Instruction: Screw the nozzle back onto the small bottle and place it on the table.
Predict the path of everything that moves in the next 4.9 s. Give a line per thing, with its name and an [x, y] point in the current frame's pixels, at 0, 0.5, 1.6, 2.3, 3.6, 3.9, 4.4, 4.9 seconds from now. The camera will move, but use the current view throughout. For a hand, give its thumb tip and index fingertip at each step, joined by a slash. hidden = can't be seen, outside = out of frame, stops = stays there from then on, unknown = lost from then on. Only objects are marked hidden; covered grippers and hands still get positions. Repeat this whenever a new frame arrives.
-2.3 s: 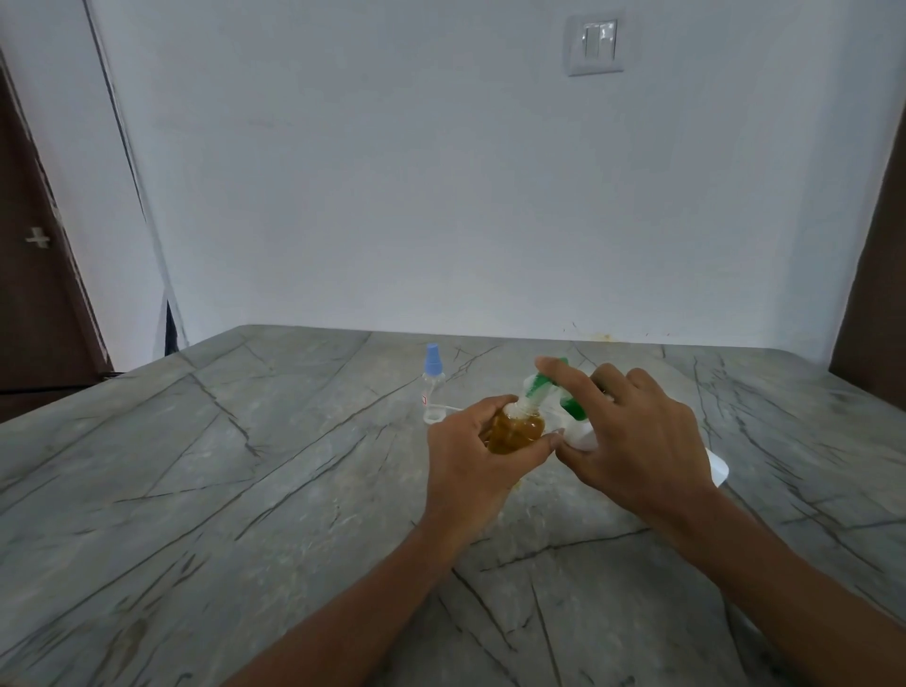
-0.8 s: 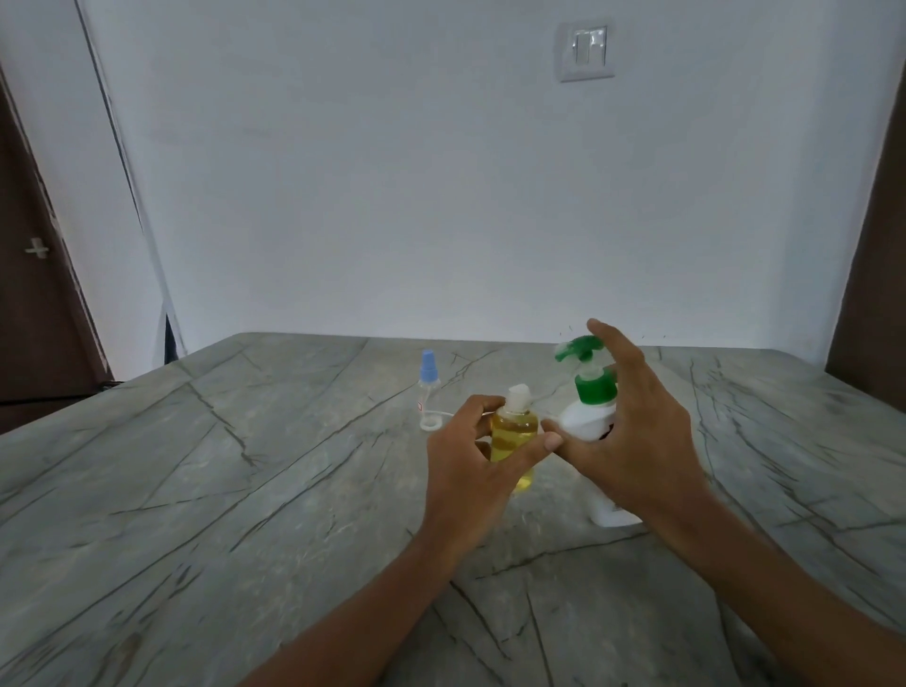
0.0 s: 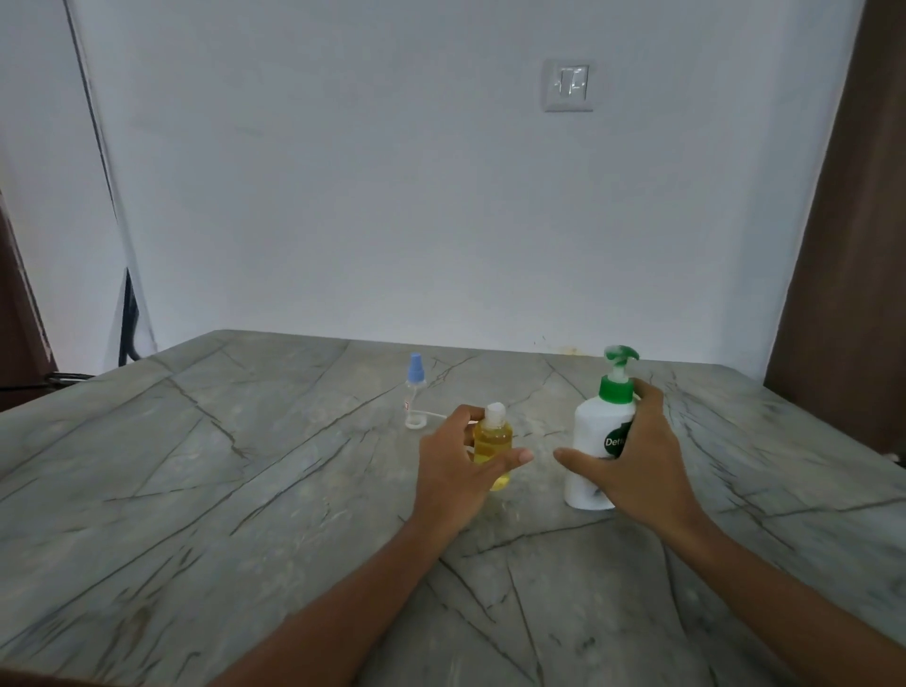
white Dettol pump bottle with green pump: [600, 439] [611, 405] [612, 414] stops
small bottle of yellow liquid: [493, 446] [490, 450] [441, 424] [463, 436] [489, 444] [488, 443] [495, 452] [499, 452]
white spray nozzle with dip tube: [440, 415] [440, 415] hidden [566, 340] [500, 402] stops
left hand: [536, 450]/[496, 416] [533, 451]/[494, 416] [474, 418]/[436, 394] [498, 433]/[463, 407] [525, 446]/[487, 412] [526, 441]/[489, 408] [530, 443]/[493, 410] [533, 445]/[495, 408]
right hand: [558, 458]/[618, 383] [571, 413]/[634, 361] [464, 427]/[459, 402] [561, 348]/[556, 335] [503, 411]/[489, 402] [482, 406]/[515, 402] [501, 414]/[489, 395] [495, 419]/[485, 396]

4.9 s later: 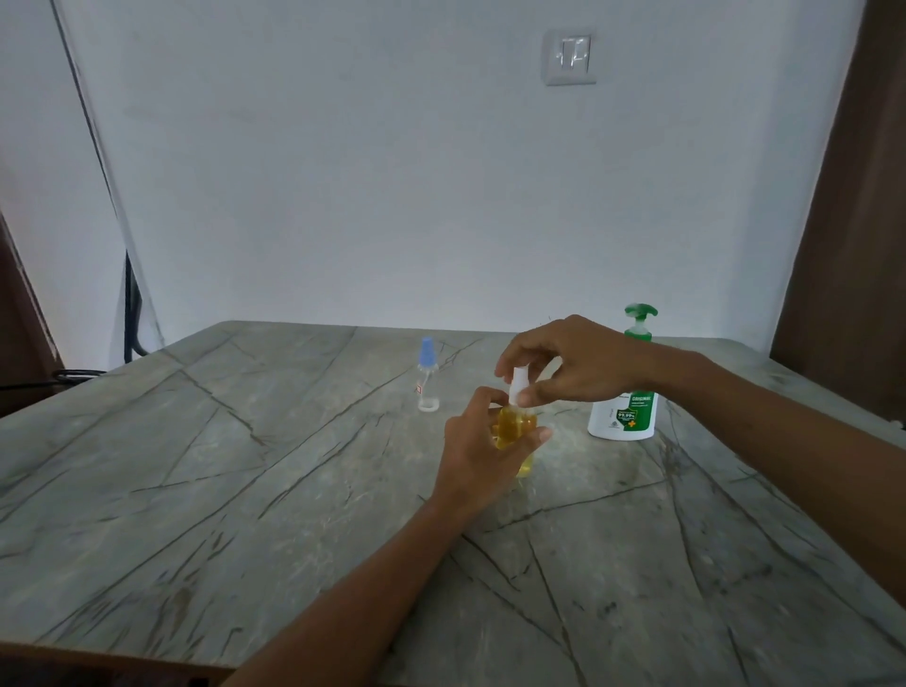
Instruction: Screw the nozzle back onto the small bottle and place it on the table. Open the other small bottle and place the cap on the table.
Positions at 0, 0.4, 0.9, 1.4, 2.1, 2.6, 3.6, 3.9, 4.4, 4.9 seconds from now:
small bottle of yellow liquid: [515, 432] [517, 434] [515, 431] [516, 430] [524, 434] [496, 419] [513, 390] stops
white spray nozzle with dip tube: [520, 384] [521, 383] [520, 383] [520, 382] [532, 381] [492, 372] [513, 353] stops
left hand: [550, 424]/[510, 389] [551, 423]/[513, 391] [547, 420]/[510, 390] [549, 421]/[513, 392] [555, 428]/[521, 388] [525, 404]/[501, 385] [474, 392]/[471, 380] [476, 393]/[474, 382] [431, 371]/[414, 364] [448, 379]/[426, 372]
right hand: [512, 400]/[500, 377] [504, 404]/[501, 378] [510, 389]/[499, 372] [509, 397]/[511, 387] [507, 387]/[551, 395] [516, 427]/[521, 391] [496, 402]/[519, 381] [495, 413]/[520, 377] [510, 414]/[532, 367] [516, 411]/[531, 375]

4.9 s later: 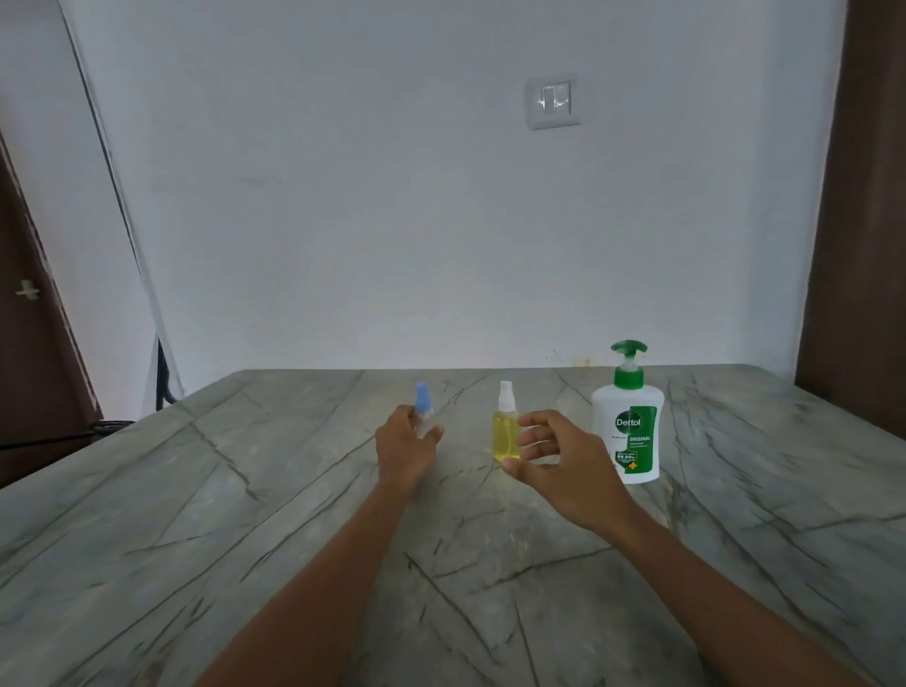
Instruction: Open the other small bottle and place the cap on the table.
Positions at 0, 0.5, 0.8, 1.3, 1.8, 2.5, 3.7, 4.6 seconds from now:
small clear bottle with red label: [423, 425] [486, 456] [506, 472] [492, 472] [496, 480] [496, 473] [465, 465] [471, 470]
blue spray cap with dip tube: [422, 398] [503, 417] [528, 425] [503, 428] [511, 435] [510, 431] [571, 357] hidden
left hand: [442, 424]/[420, 418] [524, 457]/[496, 437] [549, 478]/[516, 461] [528, 471]/[501, 457] [540, 482]/[505, 461] [534, 475]/[502, 457] [498, 456]/[470, 447] [505, 460]/[476, 447]
right hand: [502, 460]/[518, 420] [499, 406]/[513, 394] [496, 446]/[525, 441] [508, 455]/[480, 440] [511, 461]/[484, 433] [517, 453]/[491, 432] [569, 367]/[562, 356] [549, 448]/[541, 415]

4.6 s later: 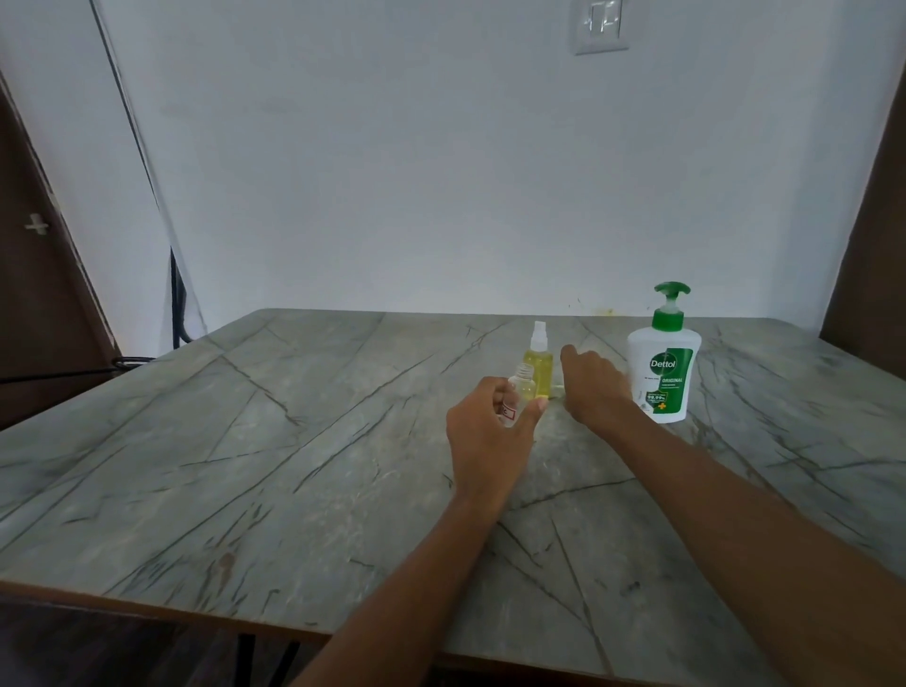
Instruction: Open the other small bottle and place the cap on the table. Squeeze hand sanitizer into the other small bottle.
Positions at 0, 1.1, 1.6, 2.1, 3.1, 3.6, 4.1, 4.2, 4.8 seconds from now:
white Dettol pump bottle with green pump: [662, 364] [662, 364] [668, 369] [699, 420] [694, 413] [649, 400] [626, 407] [628, 408] [612, 403]
small clear bottle with red label: [511, 401] [522, 402] [529, 402] [528, 400] [533, 398] [522, 400] stops
left hand: [545, 392]/[515, 380] [555, 392]/[525, 379] [566, 398]/[534, 380] [564, 398]/[533, 377] [568, 394]/[542, 372] [557, 395]/[537, 371] [554, 387]/[536, 366] [552, 386]/[536, 367] [548, 385]/[527, 364]
right hand: [578, 388]/[571, 356] [661, 342]/[711, 266] [641, 363]/[670, 283] [690, 339]/[686, 311] [632, 413]/[668, 305] [586, 409]/[580, 321] [584, 436]/[562, 326] [588, 432]/[566, 320] [583, 431]/[557, 330]

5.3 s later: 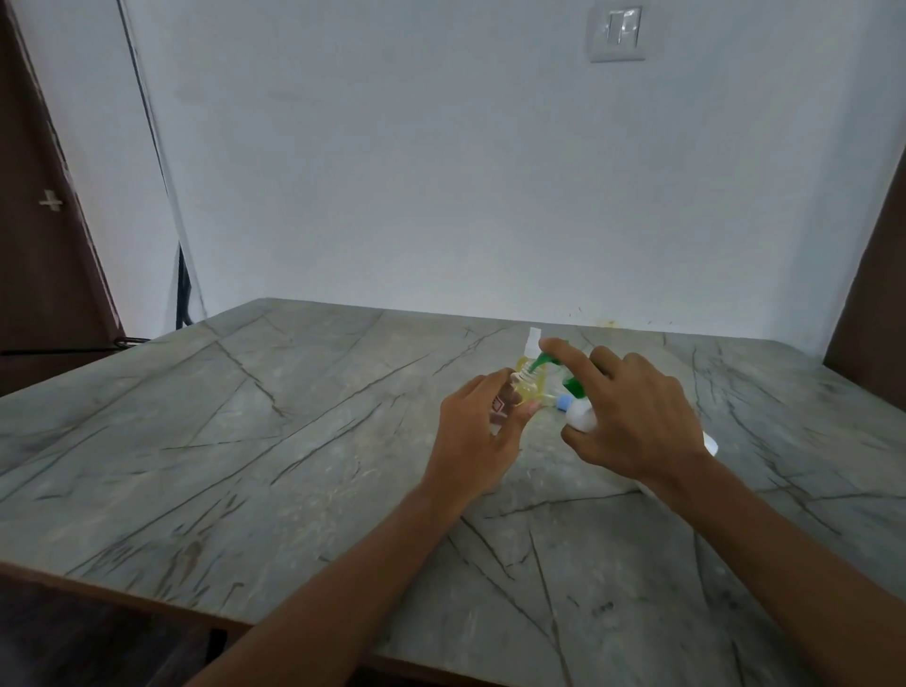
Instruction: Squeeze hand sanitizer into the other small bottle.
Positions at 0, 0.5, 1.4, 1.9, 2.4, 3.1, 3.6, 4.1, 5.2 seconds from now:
left hand: [537, 397]/[519, 371] [545, 396]/[522, 372] [548, 404]/[518, 365] [553, 412]/[523, 371] [548, 406]/[518, 367] [550, 407]/[517, 366] [556, 414]/[524, 373] [549, 405]/[518, 365] [556, 411]/[524, 371]

